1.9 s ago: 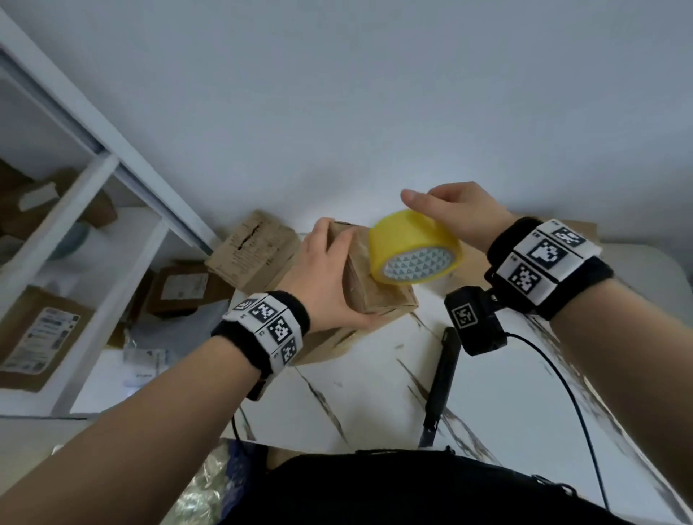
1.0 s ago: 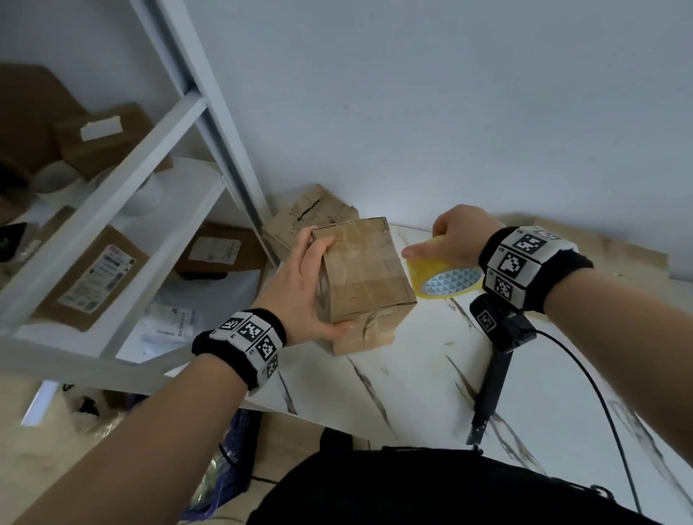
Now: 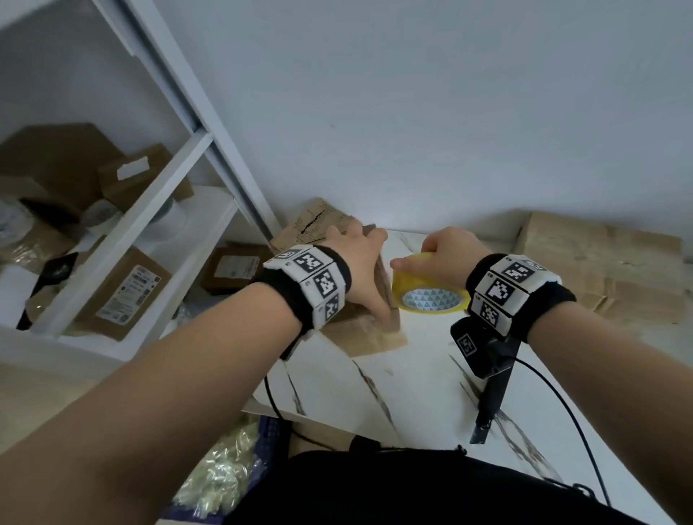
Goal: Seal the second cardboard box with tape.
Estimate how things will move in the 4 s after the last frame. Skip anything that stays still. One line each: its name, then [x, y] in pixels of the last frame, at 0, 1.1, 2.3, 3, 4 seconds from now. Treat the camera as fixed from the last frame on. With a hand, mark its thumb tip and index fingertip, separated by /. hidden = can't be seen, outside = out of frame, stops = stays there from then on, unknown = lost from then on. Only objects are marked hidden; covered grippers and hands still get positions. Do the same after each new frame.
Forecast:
medium cardboard box with torn white label: [366, 298] [355, 293] [342, 305] [344, 302] [375, 309]
yellow tape roll: [430, 287] [432, 267] [420, 278] [421, 286] [463, 307]
left hand: [391, 327]/[380, 241] [340, 336]/[328, 261] [320, 374]/[299, 305] [351, 358]/[320, 294] [416, 349]/[413, 269]
right hand: [390, 258]/[424, 266] [411, 238]/[436, 247] [385, 271]/[422, 265] [383, 279]/[423, 276] [443, 273]/[481, 293]

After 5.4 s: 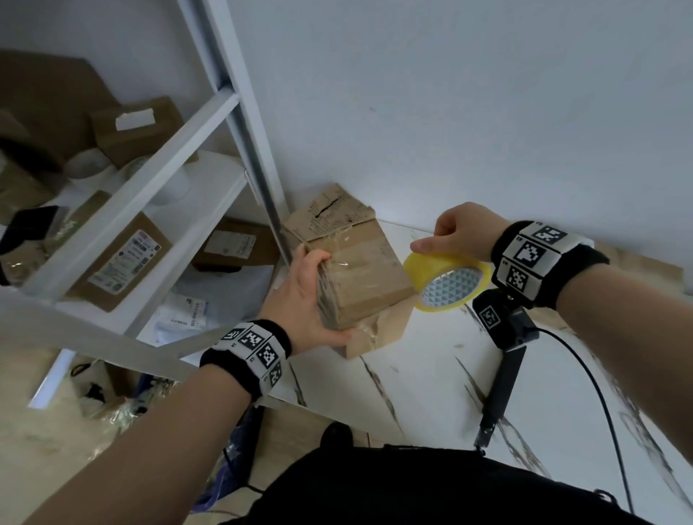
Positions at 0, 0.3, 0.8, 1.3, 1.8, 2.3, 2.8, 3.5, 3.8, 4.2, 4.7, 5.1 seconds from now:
medium cardboard box with torn white label: [363, 284] [371, 290] [376, 290] [370, 287] [382, 291] [393, 299] [359, 324] [380, 316] [381, 316] [391, 315] [397, 312] [397, 311]
yellow tape roll: [446, 280] [440, 284] [442, 249] [434, 257] [450, 265] [440, 271] [339, 290] [429, 294] [458, 299] [475, 290] [498, 311] [494, 323]
left hand: [361, 335]/[332, 256] [394, 327]/[355, 221] [408, 312]/[362, 218] [405, 311]/[354, 223] [414, 312]/[379, 223] [390, 332]/[359, 237] [330, 361]/[312, 263] [345, 353]/[322, 272] [351, 355]/[324, 273] [364, 356]/[331, 267] [400, 357]/[363, 268] [401, 359]/[363, 271]
right hand: [409, 244]/[438, 249] [403, 246]/[428, 253] [405, 232]/[438, 230] [394, 249]/[421, 238] [409, 250]/[442, 243] [406, 233]/[435, 249] [323, 264]/[340, 270] [388, 280]/[421, 281] [405, 286]/[450, 286] [449, 267]/[474, 277] [457, 289]/[496, 296] [450, 303]/[489, 311]

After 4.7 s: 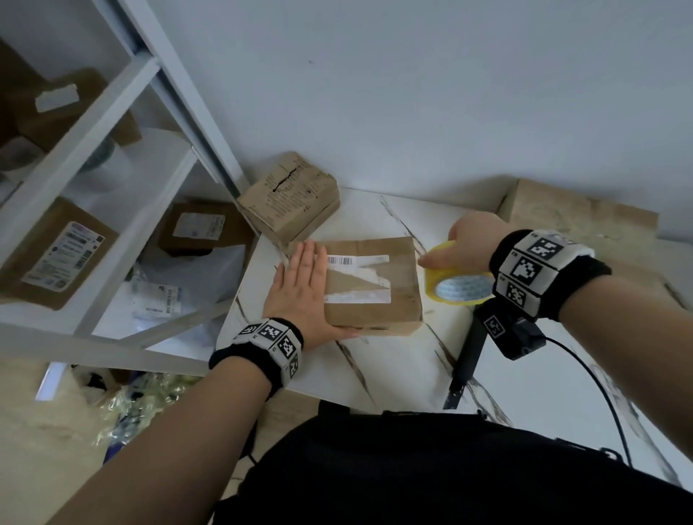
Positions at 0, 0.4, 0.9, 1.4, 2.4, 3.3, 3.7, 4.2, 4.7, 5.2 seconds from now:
medium cardboard box with torn white label: [357, 286] [358, 285] [358, 276] [420, 250] [361, 248] [396, 256] [384, 269] [366, 267] [356, 276] [352, 276]
yellow tape roll: [459, 277] [459, 288] [459, 284] [492, 196] [442, 233] [461, 221] [407, 226] [443, 251] [457, 251] [438, 269]
left hand: [362, 331]/[319, 243] [364, 333]/[320, 245] [423, 332]/[425, 240] [439, 283]/[408, 183] [350, 300]/[331, 207] [421, 284]/[405, 185] [365, 304]/[352, 207] [333, 317]/[321, 229] [320, 327]/[303, 243] [315, 330]/[299, 250]
right hand: [416, 257]/[458, 261] [413, 272]/[456, 277] [420, 268]/[462, 273] [468, 132]/[510, 161] [393, 213]/[445, 214] [427, 170]/[460, 193] [400, 194]/[420, 212] [407, 225]/[450, 237] [416, 241]/[458, 240] [397, 258]/[438, 259]

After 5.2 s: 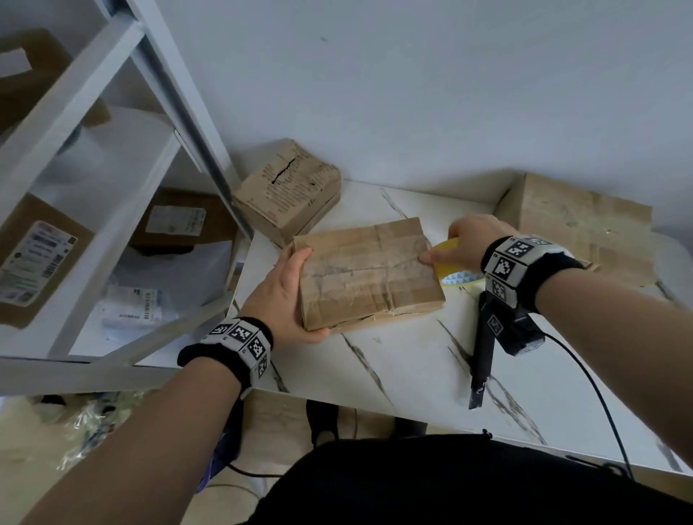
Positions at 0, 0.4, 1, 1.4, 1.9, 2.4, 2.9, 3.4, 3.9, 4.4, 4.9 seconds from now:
medium cardboard box with torn white label: [368, 274] [372, 272] [373, 273] [375, 275] [377, 278] [374, 276] [376, 272] [404, 248] [415, 233] stops
yellow tape roll: [457, 265] [457, 271] [455, 272] [453, 273] [452, 273] [454, 273] [459, 287] [460, 334] [430, 331] [383, 323] [382, 326]
black utility knife: [483, 353] [483, 353] [483, 353] [483, 353] [483, 353] [483, 353] [483, 353] [483, 353] [483, 353] [479, 339] [448, 263]
left hand: [330, 333]/[308, 247] [375, 332]/[331, 252] [409, 303]/[388, 251] [406, 310]/[418, 267] [352, 327]/[344, 304] [376, 314]/[356, 271] [390, 309]/[365, 244] [442, 311]/[409, 226] [414, 295]/[423, 236] [377, 277]/[403, 256] [416, 303]/[378, 304]
right hand: [416, 254]/[454, 254] [415, 254]/[451, 258] [417, 255]/[449, 259] [415, 255]/[450, 260] [415, 255]/[448, 259] [416, 253]/[448, 250] [423, 259]/[458, 263] [443, 286]/[460, 311] [452, 292]/[436, 315] [479, 341]/[468, 324] [432, 272]/[437, 254]

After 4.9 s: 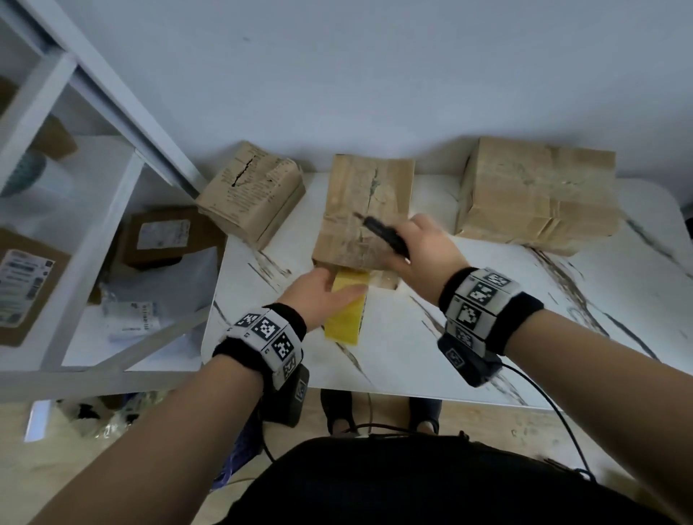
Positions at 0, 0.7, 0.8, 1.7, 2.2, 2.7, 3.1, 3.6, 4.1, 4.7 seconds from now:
yellow tape roll: [346, 307] [345, 329] [342, 330] [344, 323] [345, 317] [349, 315] [343, 316] [346, 317] [327, 317] [305, 307]
black utility knife: [392, 238] [362, 243] [360, 244] [354, 249] [350, 244] [381, 258] [362, 267] [383, 287] [398, 303] [432, 319]
left hand: [370, 281]/[343, 288] [366, 292]/[344, 278] [364, 291]/[353, 289] [346, 285]/[346, 281] [354, 271]/[352, 274] [361, 272]/[354, 276] [348, 267]/[336, 272] [346, 273]/[340, 273] [331, 283]/[329, 277] [308, 279]/[305, 273]
right hand: [383, 249]/[389, 231] [359, 270]/[373, 245] [356, 270]/[371, 246] [346, 269]/[365, 240] [358, 268]/[362, 235] [386, 256]/[392, 263] [383, 265]/[383, 275] [387, 281]/[385, 293] [413, 316]/[409, 298] [361, 299]/[363, 247]

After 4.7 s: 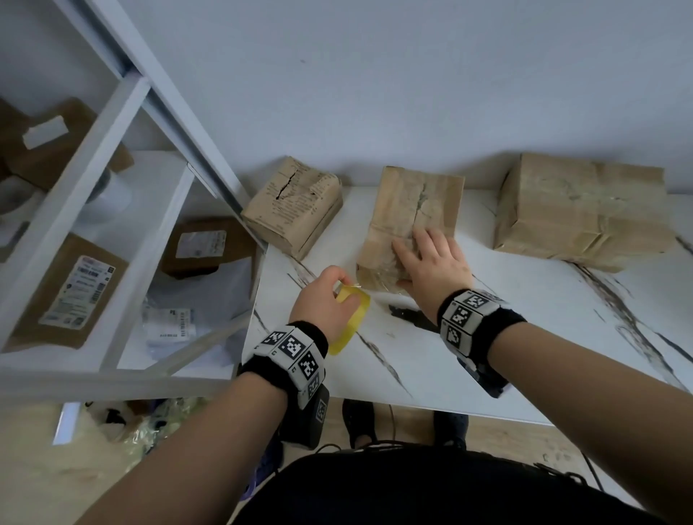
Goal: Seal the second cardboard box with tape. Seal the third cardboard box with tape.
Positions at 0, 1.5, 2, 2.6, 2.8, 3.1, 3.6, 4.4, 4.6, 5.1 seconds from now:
medium cardboard box with torn white label: [412, 227] [432, 194] stops
yellow tape roll: [349, 318] [395, 270] [386, 271] [423, 270] [431, 274] [443, 275] [463, 274] stops
small cardboard box with printed text: [292, 206] [292, 206] [292, 206] [296, 202] [304, 217] [310, 256] [378, 282] [382, 276] stops
left hand: [354, 291]/[351, 284] [392, 257]/[392, 246] [390, 255]/[373, 232] [308, 241]/[288, 201] [304, 254]/[294, 218] [301, 295]/[298, 263] [353, 313]/[362, 282] [383, 268]/[369, 264] [384, 265]/[374, 269] [387, 251]/[377, 260]
right hand: [403, 312]/[404, 260] [417, 229]/[408, 209] [396, 237]/[391, 239] [463, 256]/[463, 256] [477, 260]/[477, 258] [487, 259]/[484, 260] [496, 261]/[503, 253] [403, 288]/[408, 263] [412, 285]/[411, 265] [414, 285]/[410, 265]

